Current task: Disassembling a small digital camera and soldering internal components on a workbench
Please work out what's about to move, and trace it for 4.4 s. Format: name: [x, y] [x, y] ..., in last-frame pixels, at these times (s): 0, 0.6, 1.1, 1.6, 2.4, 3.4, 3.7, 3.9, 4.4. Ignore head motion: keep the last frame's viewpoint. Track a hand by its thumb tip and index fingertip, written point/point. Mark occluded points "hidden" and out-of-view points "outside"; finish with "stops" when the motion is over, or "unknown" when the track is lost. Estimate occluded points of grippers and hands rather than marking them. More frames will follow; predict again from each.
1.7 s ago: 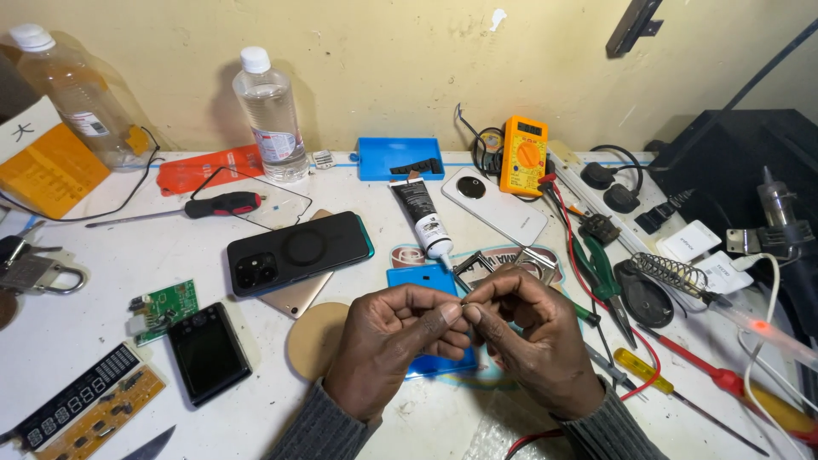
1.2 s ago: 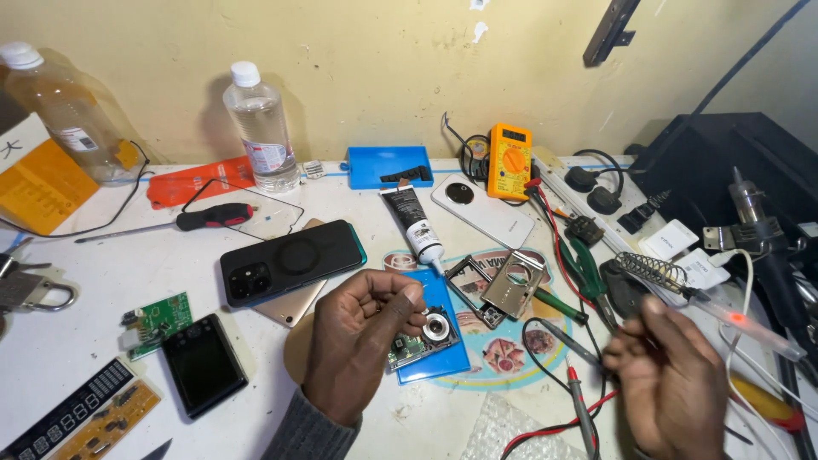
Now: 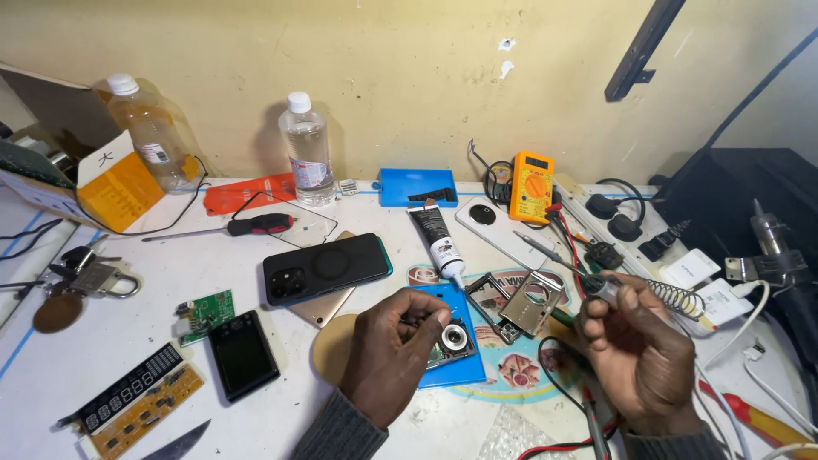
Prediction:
soldering iron with clear handle: [598, 286] [601, 325] [648, 340] [511, 362] [505, 357] [487, 359] [497, 355] [508, 365] [470, 348]
green-handled pliers: [591, 275] [591, 275] [591, 275] [591, 275] [597, 291] [600, 302] [558, 327] [628, 323] [613, 305]
left hand: [444, 312]/[447, 317] [441, 307]/[444, 315] [504, 387]/[507, 384] [494, 348]/[510, 375] [490, 356]/[510, 363] [501, 359]/[511, 351] [504, 354]/[526, 345] [521, 365]/[530, 368] [481, 348]/[486, 329]
right hand: [625, 295]/[610, 278] [628, 329]/[617, 317] [642, 330]/[655, 333] outside/[525, 375] [600, 309]/[595, 295] [616, 285]/[614, 251] [585, 299]/[581, 278] [623, 300]/[615, 287] [516, 326]/[510, 323]

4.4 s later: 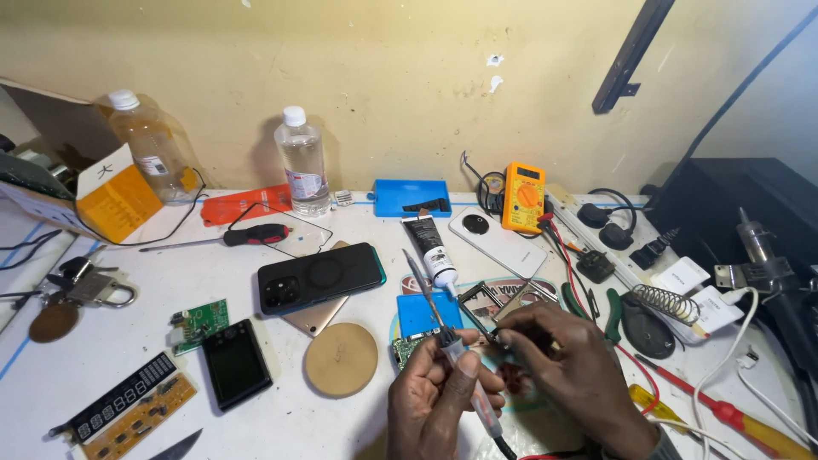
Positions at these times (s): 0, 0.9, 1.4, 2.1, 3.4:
soldering iron with clear handle: [458, 354] [527, 307] [542, 272] [534, 285] [534, 283]
knife with blue handle: [175, 448] [175, 448] [294, 328] [436, 282] [428, 279]
right hand: [506, 333]/[501, 330] [534, 319]/[519, 311] [552, 276]/[537, 262] [538, 288]/[537, 275] [536, 288]/[535, 272]

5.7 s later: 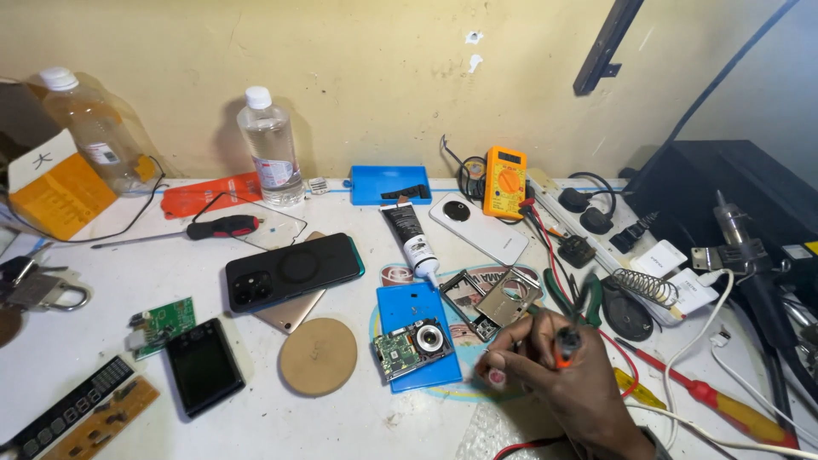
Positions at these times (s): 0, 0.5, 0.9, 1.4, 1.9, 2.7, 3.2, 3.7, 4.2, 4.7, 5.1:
soldering iron with clear handle: [567, 341] [545, 319] [533, 314] [509, 317] [530, 303] [528, 275] [510, 288] [492, 302] [490, 300] [495, 294] [494, 289]
camera body with lens and circuit board: [412, 346] [415, 350] [419, 352] [423, 356] [432, 351] [432, 351] [432, 351] [435, 345] [438, 343] [449, 333] [454, 331]
right hand: [494, 354]/[543, 361] [472, 334]/[522, 342] [466, 330]/[515, 338] [455, 340]/[456, 348] [477, 314]/[474, 326] [549, 293]/[524, 280] [497, 331]/[500, 315] [459, 380]/[482, 323] [461, 371]/[477, 325] [466, 363]/[478, 310] [459, 351]/[472, 307]

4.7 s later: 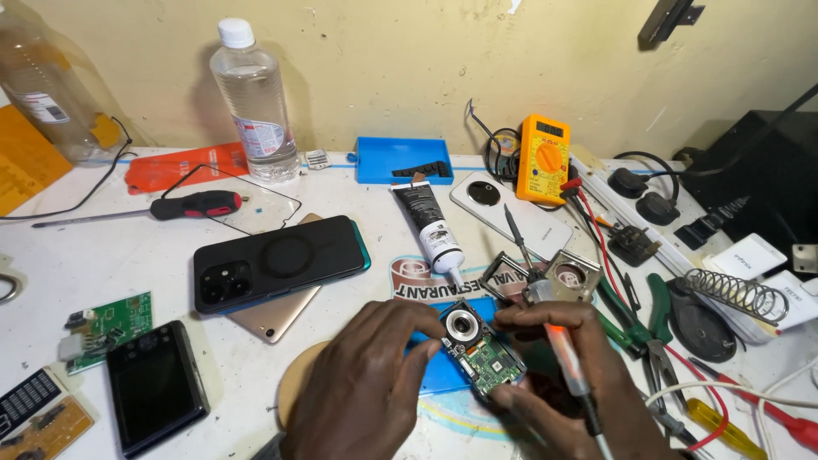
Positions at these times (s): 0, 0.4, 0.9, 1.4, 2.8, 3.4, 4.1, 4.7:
soldering iron with clear handle: [543, 296] [542, 290] [546, 327] [511, 344] [544, 324] [541, 325] [541, 320] [512, 307]
camera body with lens and circuit board: [479, 348] [486, 345] [510, 417] [469, 412] [472, 404] stops
flat blue plastic lid: [432, 348] [440, 346] [445, 340] [432, 315] stops
left hand: [433, 343]/[442, 342] [420, 346]/[428, 336] [413, 340]/[419, 337] [439, 365]/[445, 362] [480, 384]/[485, 372] [481, 382]/[482, 371] [462, 372]/[465, 370] [453, 375]/[462, 374]
right hand: [502, 389]/[519, 317] [492, 372]/[510, 313] [528, 438]/[535, 368] [504, 420]/[498, 386] [509, 381]/[537, 366] [508, 381]/[527, 367] [502, 375]/[516, 355] [480, 374]/[494, 345]

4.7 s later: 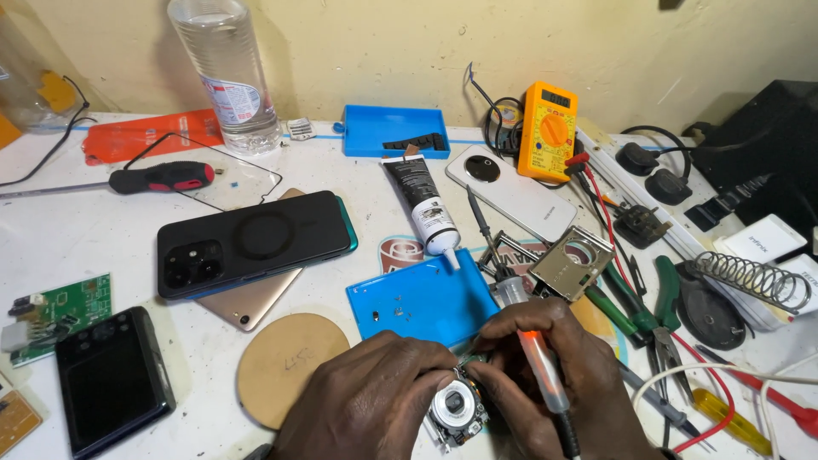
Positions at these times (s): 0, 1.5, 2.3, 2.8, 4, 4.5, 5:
soldering iron with clear handle: [513, 294] [658, 347] [621, 362] [613, 366] stops
left hand: [447, 371]/[457, 369] [452, 358]/[464, 374] [449, 353]/[459, 376] [440, 357]/[456, 379] stops
right hand: [476, 367]/[491, 336] [661, 373]/[656, 329] [649, 359]/[620, 346] [640, 357]/[612, 353] [635, 356]/[606, 353] [635, 356]/[608, 350] [630, 362]/[605, 355]

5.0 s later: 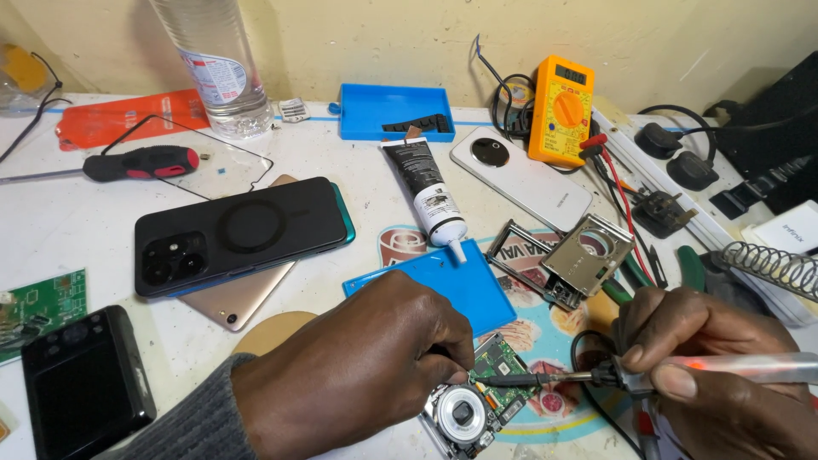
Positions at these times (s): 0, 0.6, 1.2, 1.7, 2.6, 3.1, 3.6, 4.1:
soldering iron with clear handle: [639, 376] [638, 376] [660, 369] [687, 356] [682, 364] [647, 376] [637, 374] [637, 378]
left hand: [450, 357]/[467, 379] [448, 359]/[466, 381] [448, 362]/[462, 388] [456, 362]/[462, 385] [465, 358]/[459, 383] [462, 358]/[452, 389] stops
right hand: [666, 369]/[634, 359] [672, 373]/[635, 361] [695, 364]/[656, 351] [726, 353]/[687, 338] [717, 389]/[690, 340] [681, 364]/[669, 359] [660, 357]/[673, 363] [658, 360]/[647, 360]

